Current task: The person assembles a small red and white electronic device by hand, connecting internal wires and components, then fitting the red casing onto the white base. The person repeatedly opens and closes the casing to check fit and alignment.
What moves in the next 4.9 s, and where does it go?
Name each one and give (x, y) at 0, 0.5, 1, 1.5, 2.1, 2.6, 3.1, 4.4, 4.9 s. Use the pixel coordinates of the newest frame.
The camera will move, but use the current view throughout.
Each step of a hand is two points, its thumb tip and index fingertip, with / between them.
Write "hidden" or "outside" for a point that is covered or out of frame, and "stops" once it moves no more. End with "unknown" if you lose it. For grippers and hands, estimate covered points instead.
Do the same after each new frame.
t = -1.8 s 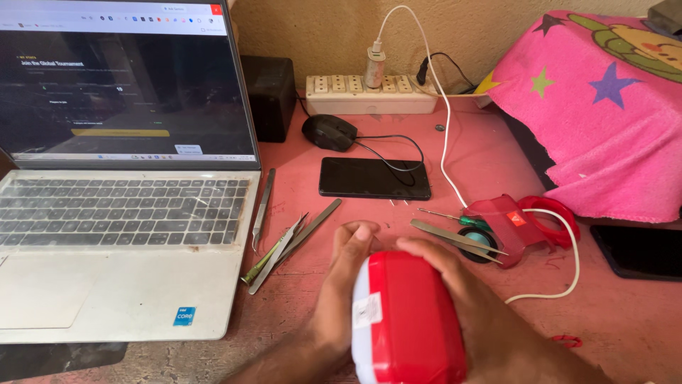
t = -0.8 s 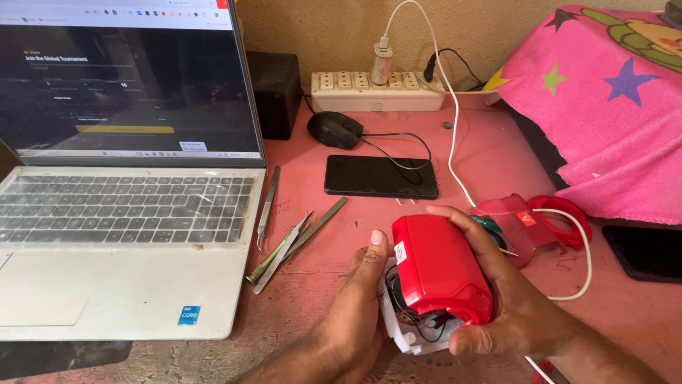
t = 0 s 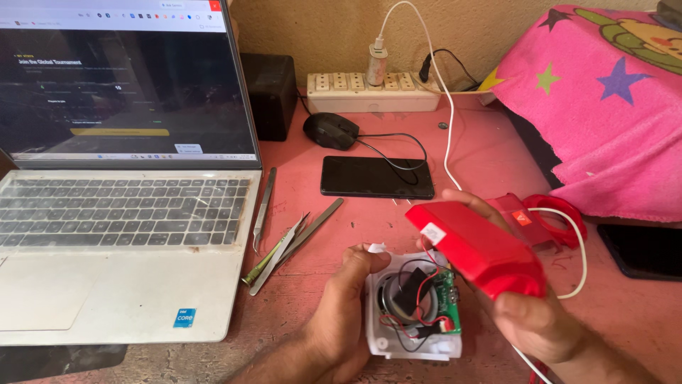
red plastic casing: (477, 249) (502, 238) (524, 269) (482, 319) (448, 298) (473, 281) (490, 243) (460, 273) (450, 279)
white plastic base with speaker and circuit board: (413, 305) (414, 305) (416, 304) (403, 313) (388, 297) (416, 309) (424, 307) (409, 310) (392, 293)
left hand: (380, 249)/(411, 263) (396, 259)/(400, 260) (394, 248)/(389, 252) (423, 328)/(391, 248) (414, 339)/(407, 229) (409, 287)/(404, 239) (410, 294)/(399, 221) (403, 315)/(408, 236) (392, 308)/(393, 220)
right hand: (497, 304)/(454, 197) (545, 274)/(465, 189) (571, 321)/(479, 206) (437, 291)/(426, 227) (453, 376)/(433, 252) (499, 343)/(456, 228) (495, 294)/(477, 188) (466, 345)/(453, 219) (455, 369)/(442, 224)

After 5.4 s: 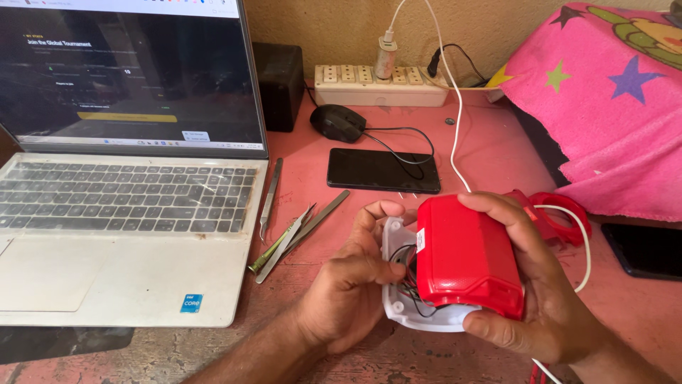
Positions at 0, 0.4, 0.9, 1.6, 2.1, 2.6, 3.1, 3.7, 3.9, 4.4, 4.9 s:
red plastic casing: (468, 256) (476, 253) (480, 253) (474, 253) (469, 254) (466, 260) (474, 254) (469, 259) (470, 256) (489, 254) (541, 239)
white plastic base with speaker and circuit board: (409, 277) (418, 279) (432, 301) (433, 311) (426, 302) (420, 305) (426, 288) (426, 301) (430, 296) (449, 315) (432, 324)
left hand: (396, 275)/(402, 205) (411, 296)/(402, 201) (422, 301)/(435, 237) (410, 301)/(406, 271) (414, 268)/(425, 247) (417, 277)/(423, 243) (436, 287)/(406, 201) (432, 283)/(405, 222) (411, 274)/(419, 222) (406, 291)/(427, 248) (427, 315)/(400, 263)
right hand: (468, 329)/(467, 202) (482, 317)/(477, 198) (490, 321)/(485, 195) (497, 315)/(474, 195) (479, 319)/(470, 199) (469, 325)/(461, 203) (479, 315)/(473, 199) (475, 316)/(465, 206) (475, 309)/(464, 202) (497, 297)/(459, 196) (569, 274)/(492, 177)

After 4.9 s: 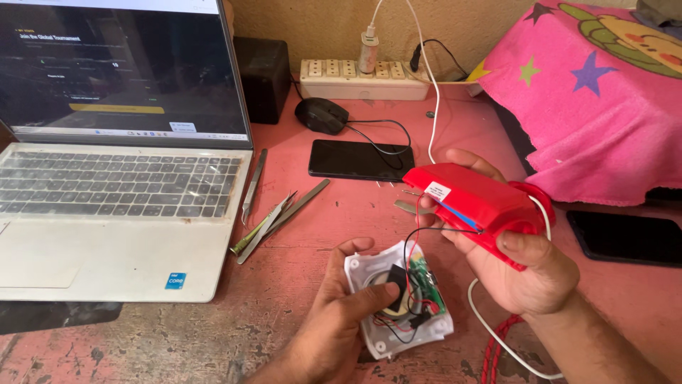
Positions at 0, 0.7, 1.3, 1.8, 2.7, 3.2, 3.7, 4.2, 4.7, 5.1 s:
red plastic casing: (475, 208) (529, 212) (467, 220) (479, 252) (464, 274) (464, 274) (449, 289) (476, 284) (469, 258) (493, 250)
white plastic base with speaker and circuit board: (397, 299) (358, 271) (357, 283) (362, 280) (365, 282) (365, 287) (370, 295) (378, 279) (387, 272) (374, 280)
left hand: (391, 289)/(372, 243) (359, 278)/(325, 230) (357, 298)/(316, 225) (362, 292)/(360, 220) (385, 266)/(400, 237) (389, 269)/(400, 239) (387, 272)/(397, 250) (368, 247)/(354, 227) (370, 244)/(358, 226) (368, 257)/(387, 234)
right hand: (506, 242)/(452, 160) (597, 209)/(478, 149) (512, 249)/(450, 164) (528, 285)/(453, 205) (407, 304)/(411, 267) (408, 291)/(410, 279) (471, 338)/(449, 255) (490, 290)/(467, 218) (548, 253)/(468, 218) (586, 284)/(491, 207)

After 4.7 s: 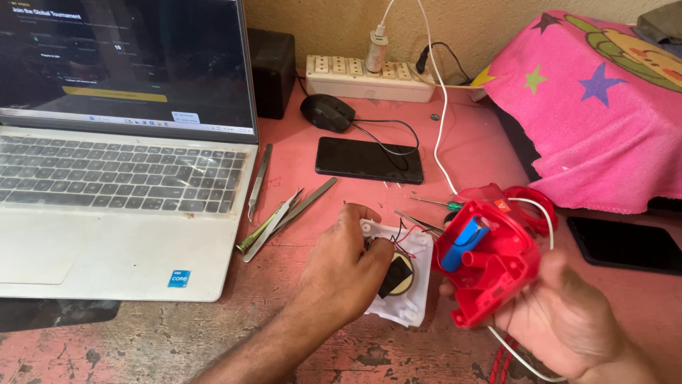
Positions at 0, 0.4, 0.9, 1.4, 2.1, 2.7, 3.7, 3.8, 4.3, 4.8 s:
red plastic casing: (486, 262) (515, 255) (511, 272) (489, 252) (473, 246) (455, 278) (502, 257) (502, 257) (473, 287) (455, 288)
white plastic base with speaker and circuit board: (394, 273) (383, 281) (387, 277) (396, 272) (398, 268) (387, 277) (418, 282) (417, 280) (392, 291) (379, 301)
left hand: (378, 245)/(365, 226) (378, 258)/(395, 235) (378, 255)/(388, 243) (389, 264)/(381, 237) (380, 256)/(393, 225) (393, 260)/(406, 227) (401, 266)/(412, 228) (398, 264)/(408, 227) (393, 265)/(411, 241) (393, 276)/(421, 245)
right hand: (560, 258)/(474, 222) (601, 290)/(499, 212) (599, 243)/(488, 235) (564, 239)/(491, 211) (512, 257)/(462, 218) (409, 324)/(442, 226) (507, 305)/(474, 214) (512, 305)/(479, 212) (467, 360)/(457, 224) (452, 348)/(462, 242)

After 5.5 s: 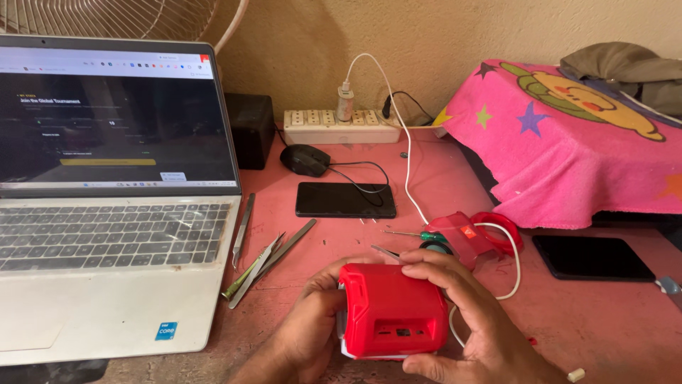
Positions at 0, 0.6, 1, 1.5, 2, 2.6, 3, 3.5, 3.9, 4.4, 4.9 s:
red plastic casing: (394, 309) (399, 313) (404, 316) (396, 331) (392, 328) (408, 318) (453, 290) (421, 290) (401, 294) (419, 320) (433, 325)
white plastic base with speaker and circuit board: (346, 333) (353, 335) (362, 340) (346, 344) (345, 338) (361, 329) (386, 300) (353, 297) (357, 307) (378, 328) (379, 325)
left hand: (358, 290)/(376, 261) (364, 300)/(383, 278) (366, 306)/(386, 284) (366, 315)/(389, 289) (366, 303)/(390, 282) (373, 300)/(391, 275) (409, 370)/(405, 252) (392, 341)/(398, 248) (383, 289)/(383, 258) (391, 283)/(411, 297) (422, 365)/(425, 291)
right hand: (405, 369)/(405, 271) outside/(398, 270) outside/(391, 280) outside/(374, 330) outside/(380, 309) (405, 375)/(397, 285) (431, 348)/(452, 249) (425, 339)/(424, 245) (395, 356)/(400, 249) (406, 363)/(396, 261) (440, 360)/(420, 285)

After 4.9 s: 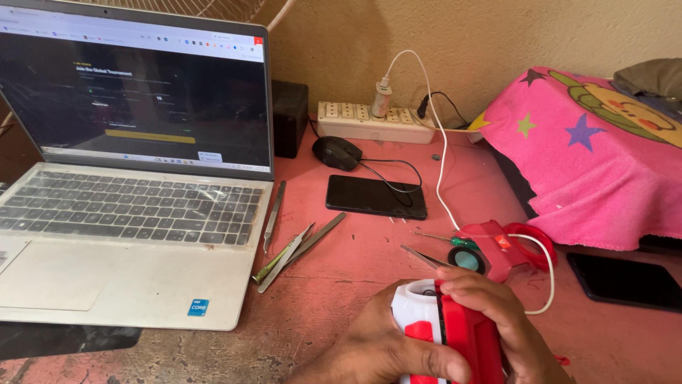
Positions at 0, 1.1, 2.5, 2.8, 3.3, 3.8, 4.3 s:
red plastic casing: (471, 336) (507, 347) (453, 332) (454, 308) (455, 299) (460, 302) (457, 352)
white plastic base with speaker and circuit board: (418, 331) (442, 347) (420, 371) (428, 346) (433, 336) (440, 343) (393, 353)
left hand: (469, 378)/(465, 300) (461, 346)/(470, 296) (376, 302)/(438, 290) (364, 288)/(438, 275) (374, 285)/(444, 279) (384, 283)/(438, 277) (379, 303)/(423, 296)
right hand: (477, 374)/(457, 294) (515, 358)/(510, 327) outside/(441, 286) (502, 327)/(434, 263) (495, 294)/(435, 259) (513, 324)/(439, 259) outside/(461, 281)

